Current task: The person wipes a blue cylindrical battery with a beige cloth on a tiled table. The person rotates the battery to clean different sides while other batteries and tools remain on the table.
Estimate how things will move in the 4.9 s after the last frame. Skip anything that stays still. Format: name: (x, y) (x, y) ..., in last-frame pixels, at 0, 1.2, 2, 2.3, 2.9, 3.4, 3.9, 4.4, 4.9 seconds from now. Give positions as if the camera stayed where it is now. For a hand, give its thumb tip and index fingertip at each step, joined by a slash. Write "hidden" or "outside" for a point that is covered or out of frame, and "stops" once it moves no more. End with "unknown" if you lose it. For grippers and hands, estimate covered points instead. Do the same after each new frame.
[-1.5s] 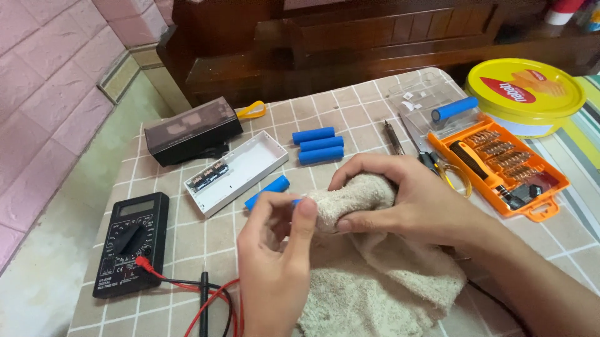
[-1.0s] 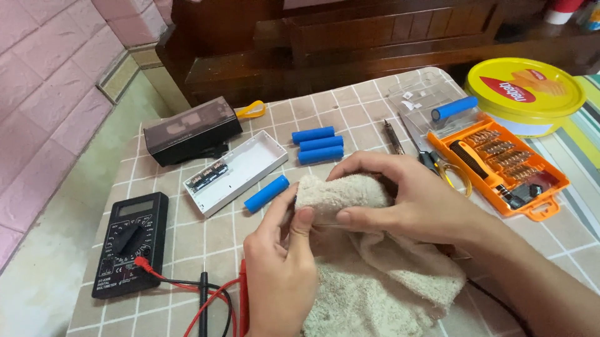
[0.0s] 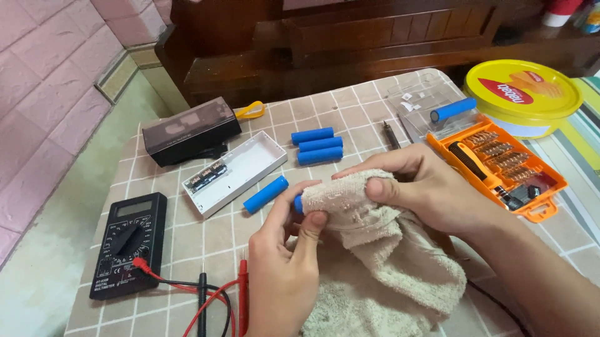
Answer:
blue cylindrical battery: (299, 203) (307, 208) (311, 210) (312, 213) (307, 214) hidden hidden hidden hidden
beige cloth: (375, 255) (383, 255) (384, 246) (386, 251) (387, 255) (382, 256) (381, 256) (382, 251) (386, 253)
left hand: (325, 206)/(320, 186) (329, 215)/(320, 193) (330, 215)/(317, 194) (332, 217)/(323, 200) (309, 239)/(317, 200) (304, 227)/(316, 176) (330, 215)/(329, 224) (331, 214)/(322, 197) (336, 219)/(326, 198)
right hand: (366, 191)/(337, 182) (376, 188)/(342, 187) (360, 180)/(330, 180) (375, 198)/(337, 183) (366, 196)/(334, 188) (347, 190)/(331, 181) (354, 195)/(342, 189) (356, 195)/(348, 180) (343, 214)/(341, 192)

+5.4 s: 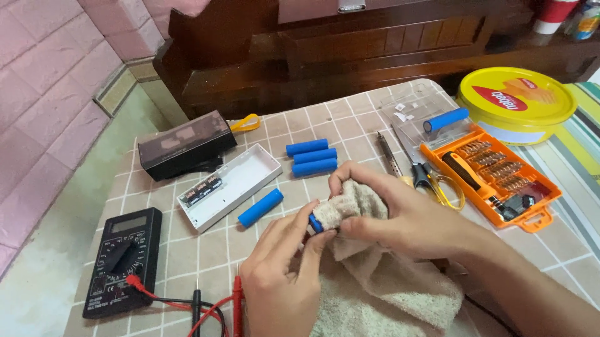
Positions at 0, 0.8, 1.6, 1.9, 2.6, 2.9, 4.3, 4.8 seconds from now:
blue cylindrical battery: (316, 223) hidden hidden (328, 227) (318, 240) (315, 227) stops
left hand: (322, 228)/(316, 202) (321, 233)/(321, 235) (333, 236)/(328, 213) (339, 241)/(328, 215) (298, 232)/(306, 256) (306, 227)/(319, 235) (320, 229)/(309, 203) (332, 235)/(313, 203)
right hand: (342, 223)/(336, 204) (341, 241)/(338, 216) (344, 233)/(341, 217) (344, 231)/(344, 216) (340, 241)/(339, 221) (359, 218)/(342, 206) (330, 224)/(321, 208) (342, 237)/(320, 214)

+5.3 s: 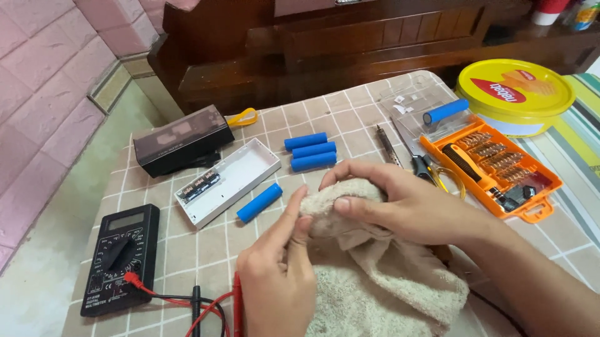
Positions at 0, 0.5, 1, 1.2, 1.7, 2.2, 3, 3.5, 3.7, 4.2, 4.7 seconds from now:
blue cylindrical battery: hidden hidden hidden hidden hidden hidden (324, 216) (326, 224) (315, 222) (311, 221) (310, 216)
left hand: (308, 221)/(306, 190) (332, 232)/(324, 224) (323, 217)/(311, 201) (332, 224)/(317, 200) (327, 226)/(318, 201) (332, 223)/(317, 200) (335, 227)/(318, 207) (341, 228)/(332, 222) (316, 224)/(312, 243) (318, 220)/(322, 235) (326, 218)/(319, 191)
right hand: (336, 203)/(324, 198) (346, 205)/(334, 198) (349, 201)/(338, 190) (351, 208)/(340, 190) (334, 223)/(335, 204) (357, 210)/(340, 192) (333, 207)/(335, 206) (328, 215)/(345, 208) (330, 224)/(330, 212) (331, 234)/(331, 214) (331, 225)/(325, 201)

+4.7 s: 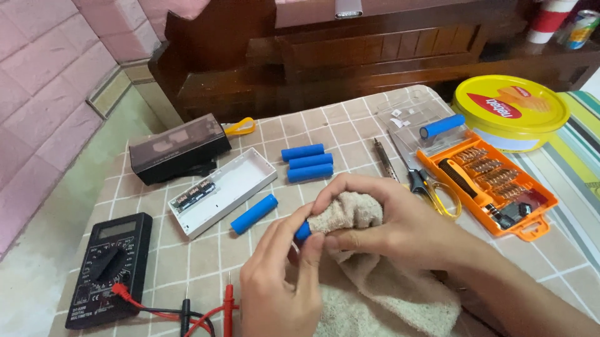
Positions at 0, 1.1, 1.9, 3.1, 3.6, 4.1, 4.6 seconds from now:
blue cylindrical battery: (304, 231) (291, 229) (291, 233) hidden hidden hidden hidden
left hand: (320, 234)/(313, 205) (298, 233)/(303, 218) (311, 233)/(310, 212) (317, 232)/(305, 226) (316, 242)/(298, 257) (320, 232)/(311, 229) (330, 247)/(322, 221)
right hand: (324, 241)/(320, 216) (329, 249)/(321, 227) (326, 234)/(308, 215) (326, 237)/(315, 213) (335, 236)/(326, 228) (340, 230)/(328, 218) (328, 234)/(339, 219)

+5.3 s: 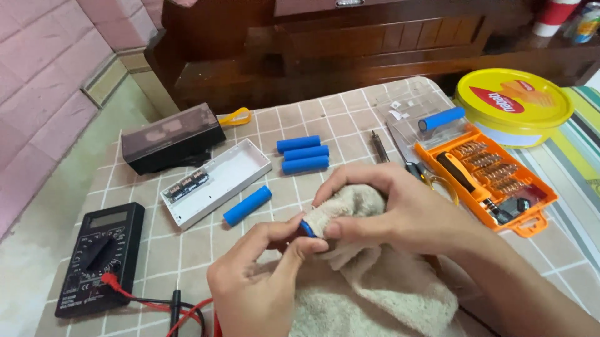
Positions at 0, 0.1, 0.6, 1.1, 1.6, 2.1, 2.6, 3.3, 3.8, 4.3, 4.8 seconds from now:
blue cylindrical battery: (307, 228) (310, 234) (307, 223) (304, 224) (314, 234) (305, 233) (313, 234) (296, 227) (289, 228) (295, 234) (297, 235)
beige cloth: (370, 269) (371, 275) (369, 275) (369, 279) (377, 282) (374, 272) (375, 282) (373, 275) (373, 275) (377, 278) (378, 272)
left hand: (316, 237)/(306, 225) (320, 236)/(308, 234) (318, 234)/(309, 211) (313, 234)/(309, 219) (318, 240)/(313, 232) (295, 230)/(300, 245) (302, 231)/(297, 257) (314, 234)/(304, 233) (316, 227)/(300, 214) (311, 232)/(313, 212) (322, 239)/(312, 218)
right hand: (326, 234)/(320, 216) (326, 240)/(318, 221) (325, 239)/(315, 212) (320, 240)/(313, 220) (332, 243)/(333, 222) (323, 224)/(326, 214) (349, 248)/(319, 224) (328, 238)/(319, 215) (333, 228)/(309, 204) (346, 240)/(320, 209) (343, 229)/(323, 219)

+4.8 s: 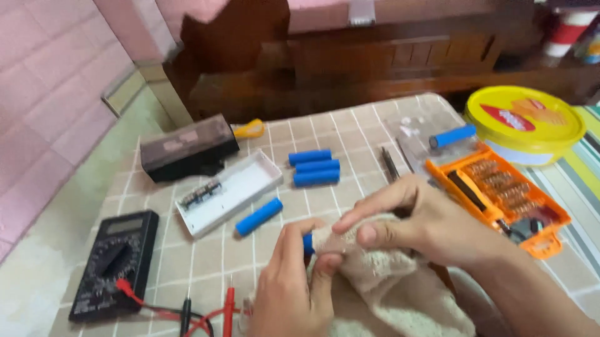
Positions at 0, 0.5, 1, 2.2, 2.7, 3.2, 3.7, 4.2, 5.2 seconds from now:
beige cloth: (389, 283) (384, 281) (382, 285) (379, 288) (376, 292) (380, 286) (375, 289) (372, 297) (376, 295)
left hand: (333, 248)/(322, 227) (328, 240)/(313, 217) (324, 240)/(310, 243) (335, 251)/(322, 251) (329, 255)/(316, 262) (319, 237)/(327, 254) (323, 236)/(321, 253) (335, 257)/(329, 263) (333, 239)/(317, 229)
right hand: (354, 239)/(334, 229) (332, 238)/(324, 217) (341, 249)/(336, 229) (331, 258)/(328, 234) (342, 279)/(331, 246) (328, 256)/(328, 238) (331, 270)/(325, 235) (338, 277)/(341, 238) (337, 254)/(331, 228)

